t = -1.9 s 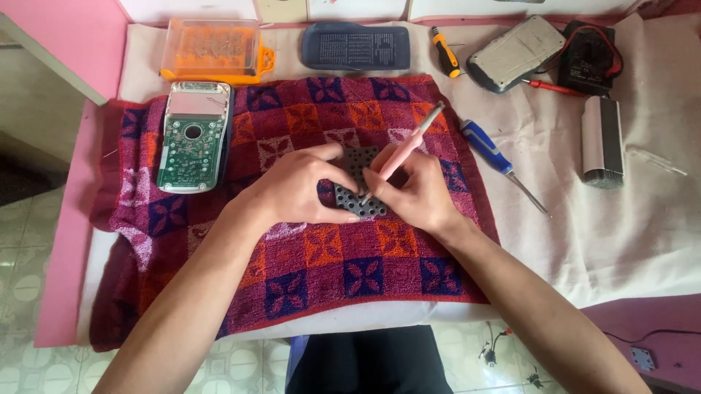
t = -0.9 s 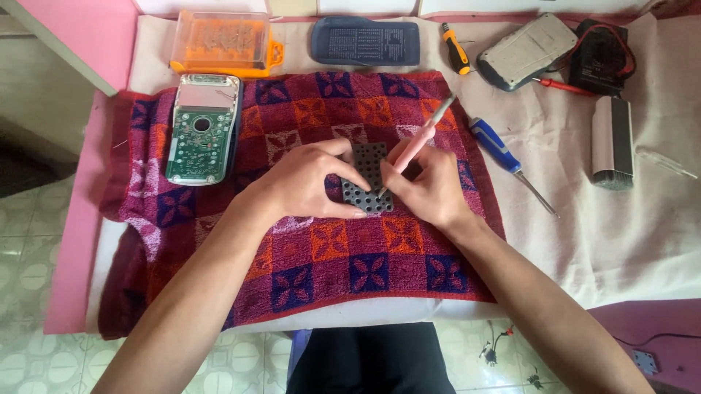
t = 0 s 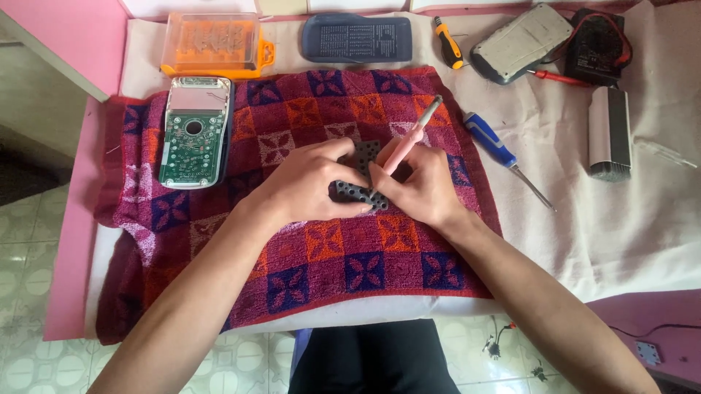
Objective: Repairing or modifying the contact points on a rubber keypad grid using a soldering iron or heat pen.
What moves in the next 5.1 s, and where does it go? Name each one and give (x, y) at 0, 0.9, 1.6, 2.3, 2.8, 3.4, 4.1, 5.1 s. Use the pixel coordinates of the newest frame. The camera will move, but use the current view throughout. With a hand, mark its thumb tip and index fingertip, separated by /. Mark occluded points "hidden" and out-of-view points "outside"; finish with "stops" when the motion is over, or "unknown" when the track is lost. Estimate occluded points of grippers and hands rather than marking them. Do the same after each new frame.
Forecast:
pink double-ended pen tool: (405, 147) (406, 146) (414, 139) (416, 139) (416, 139) (428, 147) (432, 155) (432, 160)
left hand: (364, 211)/(360, 193) (365, 212)/(364, 189) (367, 213)/(366, 190) (367, 212)/(366, 189) (367, 213)/(365, 190) (371, 209)/(372, 190) (371, 214)/(372, 194) (376, 211)/(376, 194)
right hand: (368, 166)/(377, 172) (369, 167)/(376, 170) (379, 161)/(387, 163) (379, 163)/(384, 169) (378, 165)/(382, 169) (388, 171)/(389, 171) (390, 175)/(393, 174) (389, 179)/(392, 181)

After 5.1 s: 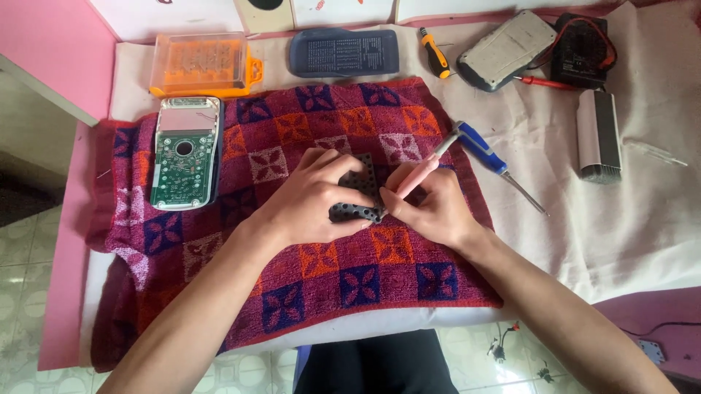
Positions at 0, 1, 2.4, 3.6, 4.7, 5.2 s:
left hand: (368, 226)/(368, 208) (367, 224)/(366, 208) (371, 230)/(368, 202) (349, 222)/(345, 211) (357, 222)/(349, 215) (359, 220)/(348, 213)

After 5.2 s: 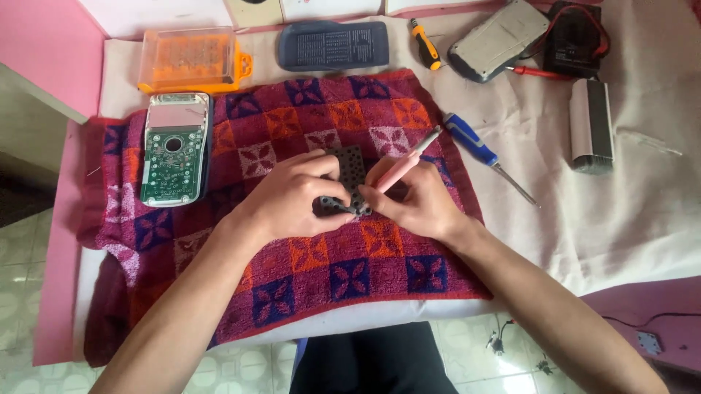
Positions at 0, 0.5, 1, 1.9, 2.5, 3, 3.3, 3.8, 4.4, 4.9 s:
pink double-ended pen tool: (400, 169) (399, 166) (399, 167) (396, 172) (402, 167) (396, 174) (397, 173) (423, 125) (383, 138) (377, 153)
gray rubber keypad membrane: (347, 182) (346, 181) (347, 181) (344, 183) (346, 181) (346, 183) (348, 183) (342, 168) (335, 194) (324, 175)
left hand: (348, 215)/(337, 209) (347, 214)/(338, 207) (343, 217)/(340, 210) (339, 224)/(343, 209) (341, 219)/(346, 207) (341, 222)/(345, 208) (344, 222)/(345, 207) (343, 208)/(337, 184) (329, 164)/(324, 149) (321, 149)/(320, 131)
right hand: (361, 192)/(363, 190) (358, 191)/(361, 189) (360, 192)/(362, 192) (351, 198)/(355, 197) (362, 191)/(364, 190) (351, 200)/(354, 195) (353, 196)/(356, 193) (385, 142)/(386, 149) (347, 161)/(349, 163) (337, 176)/(340, 174)

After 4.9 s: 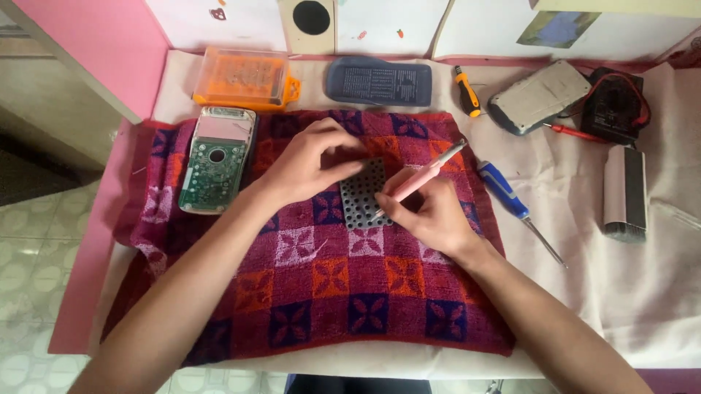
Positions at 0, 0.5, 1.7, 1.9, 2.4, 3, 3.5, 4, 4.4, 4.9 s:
pink double-ended pen tool: (419, 180) (423, 176) (416, 175) (417, 173) (429, 163) (414, 178) (420, 169) (403, 176) (406, 175) (404, 182)
left hand: (362, 167)/(363, 150) (355, 227)/(358, 189) (352, 228)/(360, 187) (355, 229)/(361, 188) (353, 215)/(360, 189) (343, 190)/(340, 182) (345, 190)/(341, 180) (348, 217)/(339, 196) (352, 209)/(338, 195) (351, 220)/(339, 197)
right hand: (377, 197)/(380, 195) (380, 196)/(383, 193) (374, 195)/(379, 194) (377, 190)/(380, 191) (387, 181)/(391, 180) (375, 190)/(380, 195) (375, 186)/(379, 190) (364, 195)/(369, 197) (364, 194)/(370, 195) (361, 199)/(369, 198)

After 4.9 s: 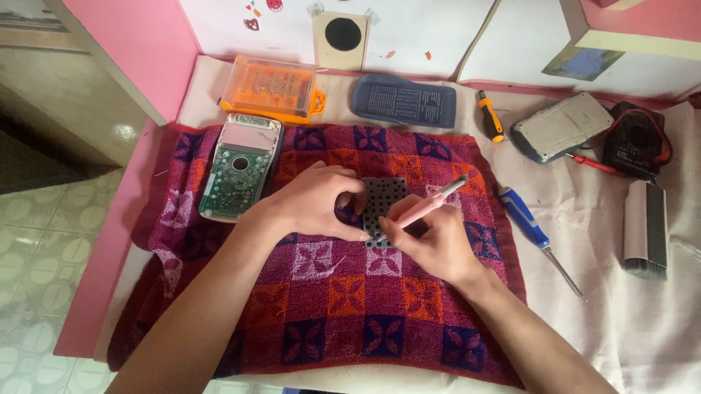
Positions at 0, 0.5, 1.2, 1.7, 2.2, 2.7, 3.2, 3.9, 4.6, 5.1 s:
pink double-ended pen tool: (422, 208) (419, 212) (421, 210) (419, 207) (415, 209) (419, 204) (434, 196) (465, 176) (475, 163) (460, 139)
left hand: (365, 242)/(354, 217) (367, 240)/(354, 215) (368, 240)/(354, 215) (365, 245)/(348, 215) (364, 252)/(350, 215) (364, 249)/(350, 213) (367, 232)/(354, 216) (359, 183)/(358, 185) (304, 124)/(317, 136) (359, 196)/(334, 184)
right hand: (378, 222)/(386, 222) (376, 225)/(383, 225) (379, 222)/(384, 223) (373, 222)/(379, 221) (369, 227)/(375, 223) (373, 222)/(380, 220) (388, 213)/(394, 219) (435, 182)/(425, 200) (464, 167)/(452, 157) (470, 111)/(433, 141)

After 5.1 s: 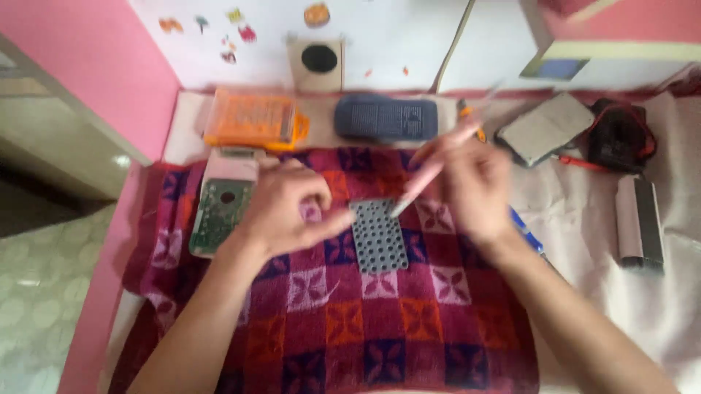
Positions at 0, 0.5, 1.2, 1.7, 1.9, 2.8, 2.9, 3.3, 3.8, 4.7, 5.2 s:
pink double-ended pen tool: (441, 156) (427, 161) (457, 149) (438, 161) (435, 161) (402, 181) stops
left hand: (349, 220)/(323, 210) (343, 212)/(338, 207) (372, 301)/(382, 261) (385, 278)/(386, 258) (385, 271)/(384, 260) (354, 259)/(361, 253) (353, 263)/(360, 254) (353, 264)/(361, 253) (349, 253)/(365, 237) (351, 262)/(365, 239) (353, 263)/(365, 240)
right hand: (448, 130)/(416, 161) (394, 155)/(398, 160) (426, 139)/(426, 143) (403, 160)/(403, 156) (402, 158)/(402, 156) (374, 182)/(378, 187) (375, 182)/(378, 187) (384, 174)/(382, 185) (383, 178)/(381, 185) (384, 174)/(382, 177) (378, 183)/(377, 188)

